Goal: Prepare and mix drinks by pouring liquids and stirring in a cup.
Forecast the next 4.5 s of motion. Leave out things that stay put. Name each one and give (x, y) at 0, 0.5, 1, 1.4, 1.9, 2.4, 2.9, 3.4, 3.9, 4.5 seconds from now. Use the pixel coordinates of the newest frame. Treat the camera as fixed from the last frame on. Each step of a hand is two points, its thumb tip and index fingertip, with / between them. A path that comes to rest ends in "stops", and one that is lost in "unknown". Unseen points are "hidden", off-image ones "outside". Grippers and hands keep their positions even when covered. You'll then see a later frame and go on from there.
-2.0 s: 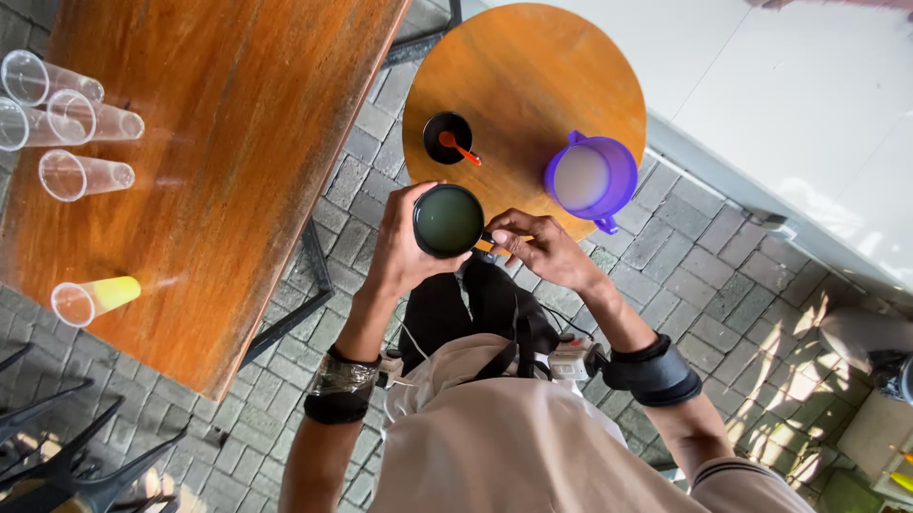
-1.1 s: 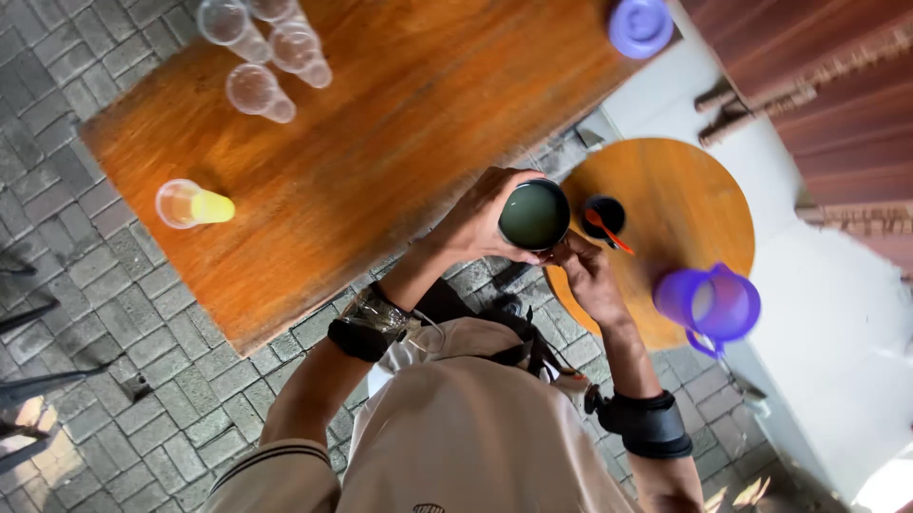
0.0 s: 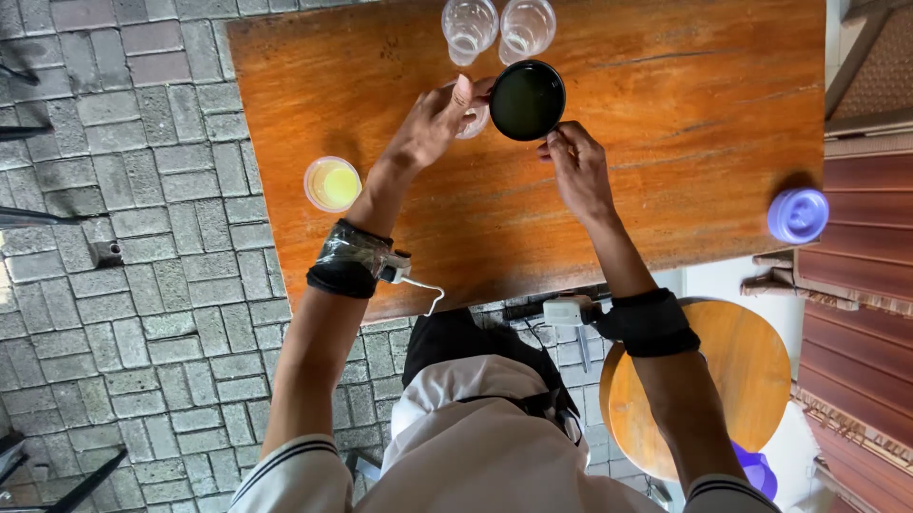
black mug: (526, 100) (511, 62) (508, 59) (510, 60) (507, 60) (485, 92) (622, 194) (679, 240) (686, 226) (686, 226)
clear plastic cup: (469, 118) (469, 118) (469, 118) (469, 118) (469, 118) (469, 118) (469, 118) (469, 118) (423, 159) (399, 228)
left hand: (464, 77)/(491, 73) (465, 48)/(482, 57) (461, 53)/(482, 60) (465, 51)/(484, 60) (457, 54)/(482, 62) (446, 83)/(462, 94) (519, 178)/(524, 161) (415, 163)/(399, 155) (402, 176)/(400, 180) (388, 245)/(385, 247)
right hand: (553, 134)/(545, 141) (537, 111)/(532, 116) (540, 107)/(537, 115) (541, 109)/(540, 108) (542, 114)/(542, 107) (518, 144)/(528, 137) (595, 228)/(589, 232) (638, 257)/(635, 259) (648, 271)/(664, 274) (598, 177)/(602, 172)

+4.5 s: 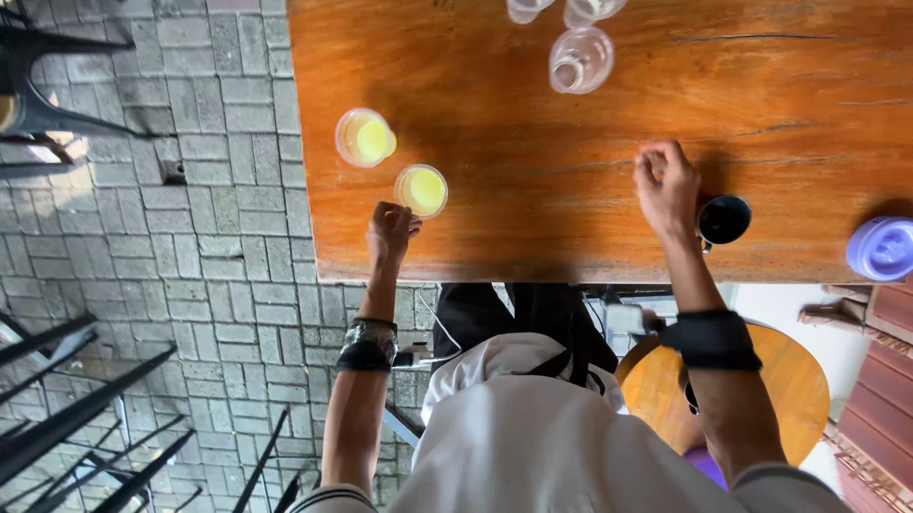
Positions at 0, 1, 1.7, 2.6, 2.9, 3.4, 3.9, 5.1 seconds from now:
black mug: (723, 219) (723, 219) (723, 219) (823, 409) (761, 456) (752, 502) stops
black mug: (719, 376) (719, 376) (719, 376) (719, 376) (719, 376) (719, 376) (579, 312) (667, 463)
orange plastic spoon: (703, 389) (703, 389) (703, 389) (703, 389) (703, 389) (703, 389) (684, 413) outside
clear plastic cup: (421, 191) (398, 217) (398, 217) (398, 217) (398, 217) (398, 217) hidden hidden
clear plastic cup: (581, 61) (593, 188) (644, 360) stops
left hand: (407, 208)/(403, 210) (391, 219)/(379, 212) (589, 264)/(591, 251) (570, 285)/(573, 272) (605, 308)/(613, 296) (606, 339)/(636, 316) (598, 350)/(653, 340) outside
right hand: (638, 156)/(644, 150) (613, 205)/(609, 196) (754, 255)/(748, 253) (651, 342)/(653, 340) (620, 383)/(619, 385) (608, 425)/(632, 424) (607, 480)/(624, 477) outside

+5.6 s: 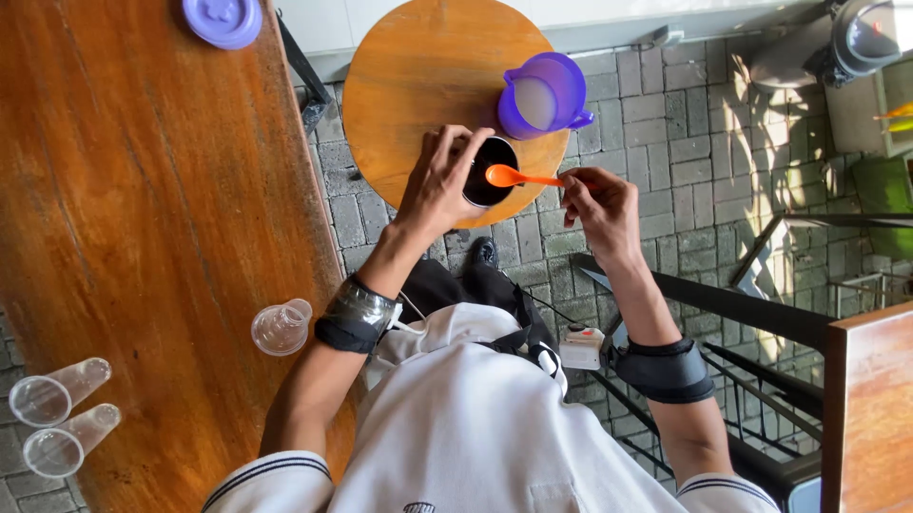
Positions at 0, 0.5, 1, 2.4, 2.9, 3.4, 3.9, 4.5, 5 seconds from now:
black mug: (486, 170) (416, 134) (410, 144) (357, 137) stops
orange plastic spoon: (524, 178) (514, 157) (499, 164) (370, 144) stops
purple plastic pitcher: (542, 97) (542, 97) (542, 97) (542, 97) (432, 131) (475, 121) (485, 151) (494, 165) (492, 169)
left hand: (495, 202)/(489, 131) (431, 167)/(404, 109) (429, 182)/(396, 123) (367, 206)/(357, 184) (375, 219)/(366, 197) (408, 210)/(401, 182) (451, 226)/(456, 174) (480, 242)/(496, 193) (480, 250)/(497, 204)
right hand: (568, 179)/(559, 179) (555, 182)/(551, 171) (539, 190)/(534, 181) (512, 116)/(515, 114) (480, 154)/(475, 158) (513, 145)/(508, 154) (548, 167)/(546, 179) (561, 180)/(564, 192) (556, 183)/(564, 198)

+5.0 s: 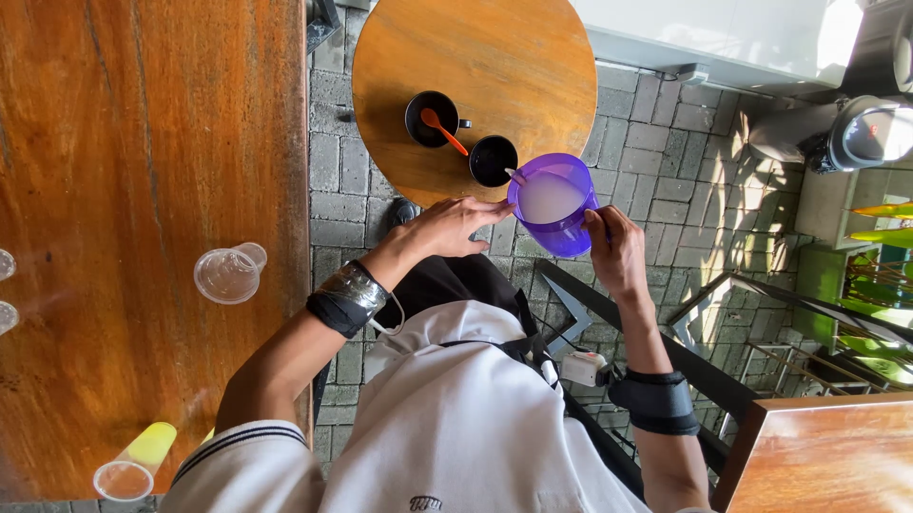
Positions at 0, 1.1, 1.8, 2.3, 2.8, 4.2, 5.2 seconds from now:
black mug: (494, 161) (494, 161) (494, 161) (494, 161) (494, 161) (286, 226) (238, 225)
orange plastic spoon: (444, 131) (444, 131) (444, 131) (444, 131) (444, 131) (444, 131) (221, 160)
purple plastic pitcher: (555, 202) (565, 207) (565, 208) (563, 207) (552, 208) (714, 328) (714, 328)
left hand: (484, 249)/(516, 206) (484, 256)/(526, 212) (486, 257)/(526, 213) (486, 254)/(524, 211) (456, 246)/(474, 189) (356, 239)/(302, 187) (336, 238)/(305, 191)
right hand: (589, 210)/(589, 225) (599, 217)/(603, 232) (599, 214)/(602, 228) (600, 213)/(601, 227) (597, 201)/(582, 206) (462, 234)/(458, 218) (312, 181)/(318, 163)

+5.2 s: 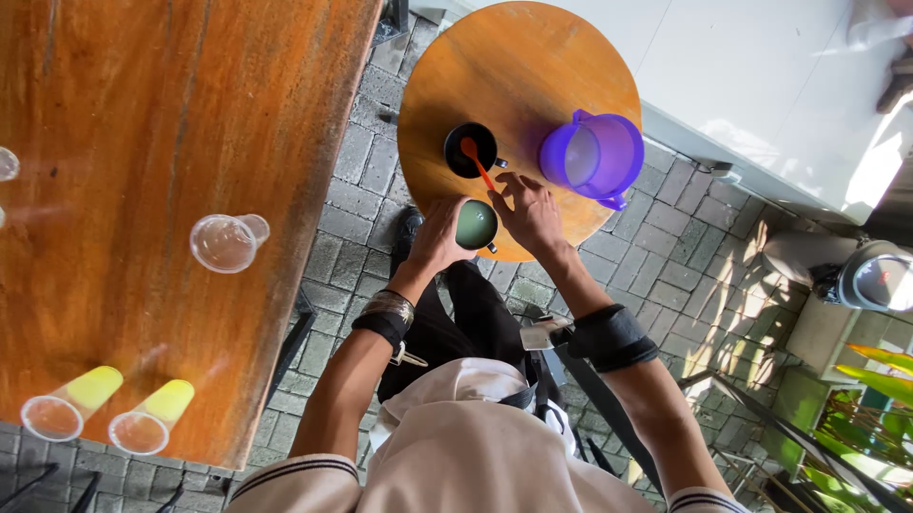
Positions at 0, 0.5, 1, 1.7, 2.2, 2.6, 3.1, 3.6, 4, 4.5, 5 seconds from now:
black mug: (474, 225) (484, 225) (599, 272) outside outside outside outside (902, 441) (904, 439) outside (911, 460)
orange plastic spoon: (479, 164) (514, 167) (672, 270) outside outside (894, 385) (899, 384) outside outside (911, 462) (902, 469)
left hand: (474, 247)/(469, 198) (478, 247)/(467, 189) (549, 275)/(556, 196) (721, 368)/(804, 279) (742, 363)/(824, 270) (730, 353)/(803, 261) (729, 363)/(803, 279) (728, 365)/(797, 291) (734, 369)/(806, 295) (728, 384)/(807, 312) (724, 389)/(797, 322)
right hand: (491, 194)/(500, 179) (532, 179)/(532, 180) (670, 276)/(676, 266) (818, 387)/(847, 376) (852, 352)/(876, 345) (836, 340)/(850, 330) (842, 340)/(856, 332) (847, 376)/(860, 372) (850, 389)/(857, 384) (827, 399)/(840, 396) (815, 390)/(819, 391)

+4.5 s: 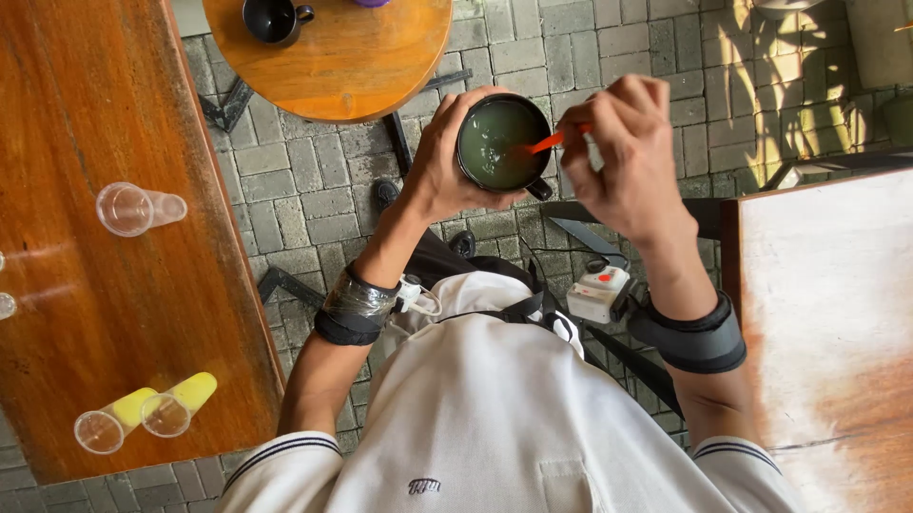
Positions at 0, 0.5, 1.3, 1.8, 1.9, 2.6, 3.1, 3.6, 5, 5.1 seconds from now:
black mug: (504, 144) (508, 149) (509, 154) (508, 157) (509, 157) (506, 162) (501, 163) (495, 157) (398, 174) (393, 175)
orange plastic spoon: (548, 143) (526, 158) (546, 160) (524, 159) (522, 140) (526, 170) (509, 160) (508, 132) (413, 153) (386, 157)
left hand: (524, 196)/(498, 89) (528, 202)/(514, 101) (528, 206)/(511, 106) (528, 209)/(509, 108) (527, 211)/(510, 108) (527, 214)/(505, 112) (525, 218)/(503, 112) (520, 211)/(493, 107) (428, 222)/(384, 131) (425, 217)/(378, 130)
right hand: (577, 138)/(573, 127) (541, 143)/(543, 141) (566, 143)/(569, 143) (544, 141)/(546, 142) (543, 128)/(544, 126) (547, 154)/(546, 149) (529, 150)/(529, 147) (529, 120)/(532, 119) (434, 137)/(433, 139) (415, 149)/(407, 148)

